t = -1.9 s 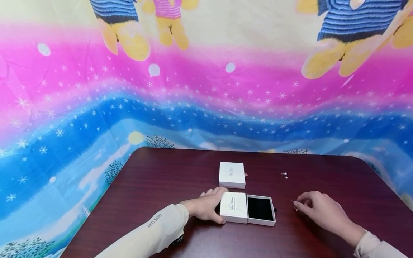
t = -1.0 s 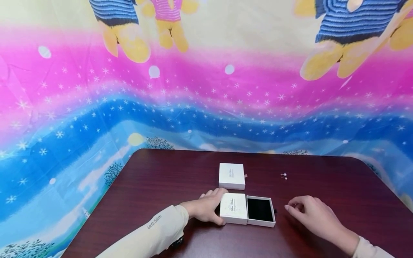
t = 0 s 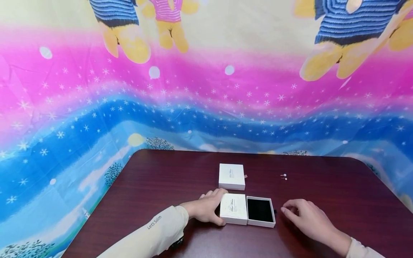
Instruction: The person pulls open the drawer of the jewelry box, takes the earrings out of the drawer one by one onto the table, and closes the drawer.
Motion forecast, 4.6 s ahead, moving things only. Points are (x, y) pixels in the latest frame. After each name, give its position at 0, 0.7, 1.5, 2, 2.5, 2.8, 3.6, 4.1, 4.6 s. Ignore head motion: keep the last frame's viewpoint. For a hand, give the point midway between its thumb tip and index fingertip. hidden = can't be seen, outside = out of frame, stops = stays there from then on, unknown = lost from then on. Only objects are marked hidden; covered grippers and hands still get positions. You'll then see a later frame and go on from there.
right hand: (284, 212) (279, 212) (276, 215) (275, 215) (274, 214) (274, 214) (272, 214) stops

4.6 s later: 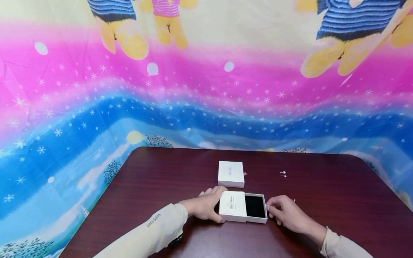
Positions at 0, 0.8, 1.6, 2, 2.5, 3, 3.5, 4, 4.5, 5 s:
right hand: (269, 211) (268, 212) (266, 211) (265, 211) (264, 211) (263, 211) (262, 211) stops

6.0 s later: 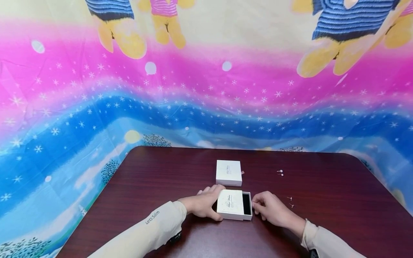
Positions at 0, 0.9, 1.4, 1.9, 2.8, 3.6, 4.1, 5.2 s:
right hand: (254, 208) (253, 208) (252, 208) (250, 208) (249, 208) (246, 208) stops

